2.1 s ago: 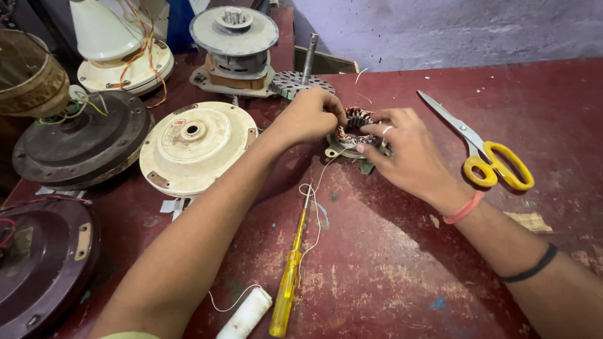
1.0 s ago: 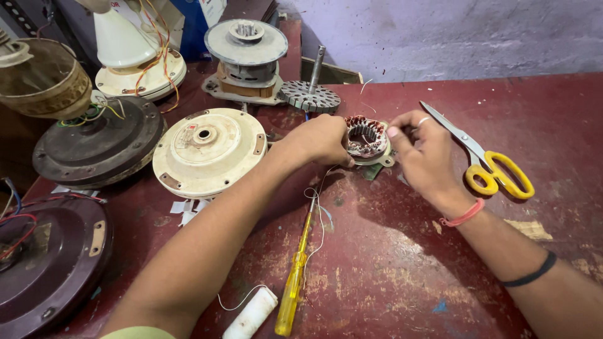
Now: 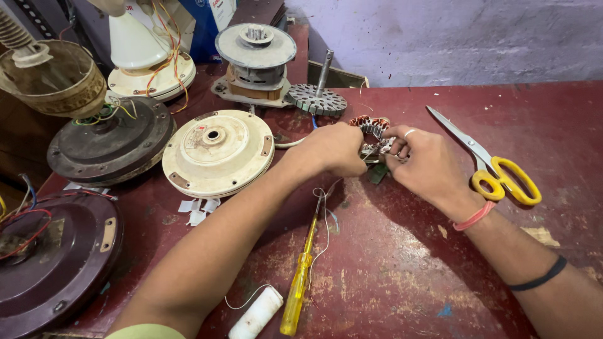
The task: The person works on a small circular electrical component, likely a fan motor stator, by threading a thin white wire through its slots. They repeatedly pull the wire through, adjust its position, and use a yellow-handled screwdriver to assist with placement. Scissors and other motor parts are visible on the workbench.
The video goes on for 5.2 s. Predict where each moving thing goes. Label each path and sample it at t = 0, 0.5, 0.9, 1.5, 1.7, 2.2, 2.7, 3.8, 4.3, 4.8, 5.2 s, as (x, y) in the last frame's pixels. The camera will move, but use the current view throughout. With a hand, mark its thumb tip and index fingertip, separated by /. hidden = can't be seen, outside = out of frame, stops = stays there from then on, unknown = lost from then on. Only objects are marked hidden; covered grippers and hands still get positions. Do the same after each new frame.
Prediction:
small copper-wound motor stator: (371, 139) (380, 138) (385, 138) stops
thin white thread: (324, 200) (328, 178) (360, 208) (444, 133) (423, 148) (413, 149) (402, 151) (408, 122) (415, 173) (373, 173) (359, 170)
left hand: (350, 166)/(344, 160) (352, 163)/(340, 157) (351, 183)/(373, 186) (373, 191)/(366, 189) (372, 195)/(357, 195) (396, 211)/(371, 222) (392, 156)/(373, 170) (363, 134)/(361, 103) (370, 221)/(388, 213) (366, 168)/(374, 157) (357, 125)/(360, 123)
right hand: (390, 157)/(385, 135) (349, 189)/(352, 183) (338, 255)/(349, 255) (501, 89)/(502, 106) (489, 95)/(493, 106) (398, 154)/(391, 174) (391, 172)/(380, 151) (451, 107)/(465, 90) (459, 99)/(454, 99) (391, 150)/(391, 154) (390, 152)/(387, 156)

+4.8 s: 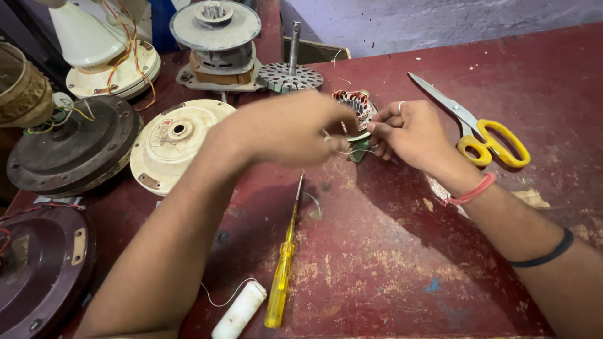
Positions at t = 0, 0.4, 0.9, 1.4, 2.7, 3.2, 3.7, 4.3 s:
thin white thread: (351, 151) (338, 149) (348, 153) (352, 151) (367, 106) (360, 115) (366, 142) (354, 131)
left hand: (338, 147)/(348, 134) (331, 101)/(335, 98) (352, 118)/(358, 124) (352, 117)/(360, 116) (327, 92)/(325, 95) (344, 94)/(343, 94) (357, 106)/(360, 117) (336, 96)/(342, 105)
right hand: (371, 125)/(371, 129) (370, 126)/(368, 131) (360, 126)/(367, 125) (358, 124)/(367, 122) (357, 126)/(354, 91) (366, 135)/(353, 101) (362, 119)/(351, 128) (348, 159)/(375, 174)

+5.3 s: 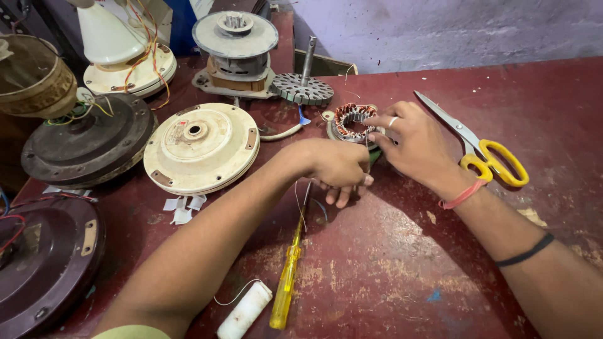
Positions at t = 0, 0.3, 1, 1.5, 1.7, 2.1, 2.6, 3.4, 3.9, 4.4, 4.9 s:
small copper-wound motor stator: (354, 125) (354, 125) (361, 127) (361, 127) (365, 126) (364, 127) (364, 128) (366, 127) (367, 127) (365, 130) (362, 131)
thin white thread: (367, 143) (371, 146) (384, 151) (382, 129) (371, 134) (370, 146) (368, 148) (374, 150) (353, 183) (349, 185) (409, 138)
left hand: (371, 182)/(355, 196) (386, 188)/(366, 202) (380, 184)/(354, 181) (352, 136)/(346, 134) (362, 137)/(360, 131) (362, 135)/(358, 130) (362, 134)/(361, 127) (363, 134)/(362, 129) (362, 133)/(363, 126) (361, 135)/(362, 125) (346, 126)/(349, 110)
right hand: (373, 136)/(368, 121) (376, 129)/(376, 122) (388, 132)/(385, 138) (402, 115)/(400, 124) (376, 133)/(373, 142) (349, 183)/(354, 186) (334, 193)/(338, 193) (346, 195)/(353, 202) (313, 329)/(307, 305) (325, 316)/(289, 308) (435, 89)/(432, 83)

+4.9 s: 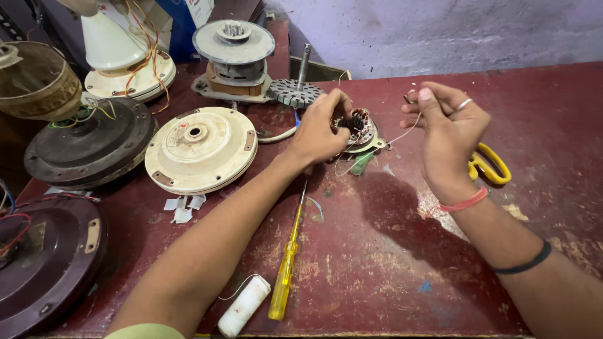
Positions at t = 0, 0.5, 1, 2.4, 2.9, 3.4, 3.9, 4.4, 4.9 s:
thin white thread: (400, 137) (349, 169) (346, 171) (359, 169) (359, 169) (353, 170) stops
left hand: (340, 125)/(344, 110) (372, 125)/(378, 112) (376, 129)/(377, 122) (345, 129)/(359, 126) (357, 133)/(359, 128) (357, 121)/(356, 118) (353, 128)/(362, 116) (355, 123)/(350, 112) (356, 128)/(357, 106)
right hand: (425, 89)/(421, 84) (390, 114)/(383, 109) (390, 120)/(382, 115) (381, 138)/(381, 137) (378, 139)/(378, 134) (376, 142)/(379, 138) (367, 142)/(370, 140) stops

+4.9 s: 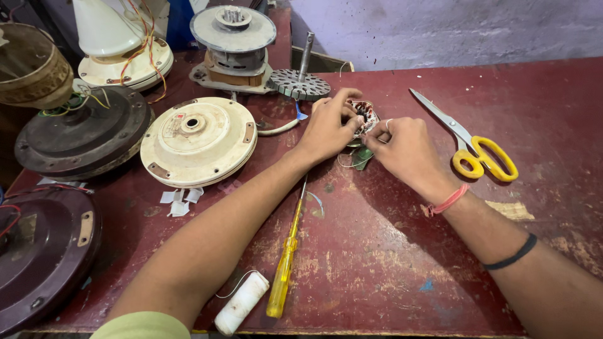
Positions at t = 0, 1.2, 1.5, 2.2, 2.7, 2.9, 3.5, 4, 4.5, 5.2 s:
thin white thread: (352, 166) (379, 145) (369, 128) (374, 152) (369, 117) (368, 124) (386, 125) (359, 148) (361, 168) (324, 201)
left hand: (359, 121)/(361, 98) (353, 113)/(350, 98) (361, 119)/(361, 106) (352, 114)/(364, 102) (352, 121)/(368, 108) (351, 110)/(366, 104) (352, 98)/(363, 100) (350, 129)/(361, 121) (344, 119)/(361, 111) (380, 179)/(382, 184)
right hand: (368, 138)/(369, 134) (374, 129)/(364, 116) (369, 131)/(366, 133) (374, 122)/(378, 133) (382, 110)/(380, 121) (367, 129)/(369, 135) (400, 107)/(401, 117) (332, 200)/(337, 199) (329, 240)/(334, 231) (390, 136)/(386, 150)

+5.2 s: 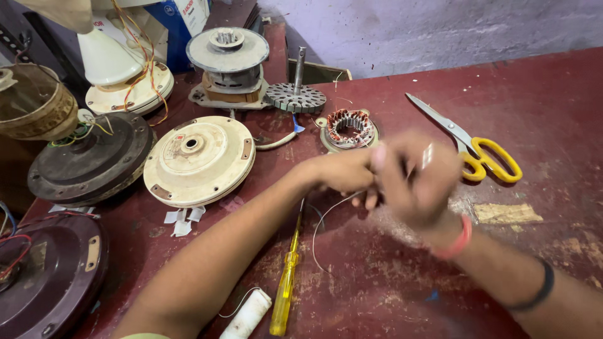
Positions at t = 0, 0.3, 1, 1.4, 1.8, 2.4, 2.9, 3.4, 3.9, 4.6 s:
small copper-wound motor stator: (350, 131) (350, 131) (357, 134) (365, 125) (362, 130) (360, 132) (358, 133) (356, 131) stops
thin white thread: (323, 217) (336, 225) (376, 137) (370, 140) (364, 142) (362, 149) (352, 169) (313, 211) (306, 224) (304, 224)
left hand: (380, 190)/(382, 195) (400, 214)/(396, 219) (356, 142)/(357, 137) (362, 147)/(363, 135) (360, 142)/(358, 136) (355, 142)/(356, 137) (356, 142)/(356, 137) (346, 144)/(357, 133) (347, 142)/(357, 131) (347, 139)/(356, 136)
right hand: (380, 150)/(378, 163) (367, 153)/(363, 158) (390, 119)/(384, 133) (361, 146)/(355, 153) (346, 171)/(352, 178) (342, 188)/(348, 189) (334, 215)/(339, 216) (372, 139)/(373, 150) (369, 134)/(372, 130) (364, 133)/(368, 127)

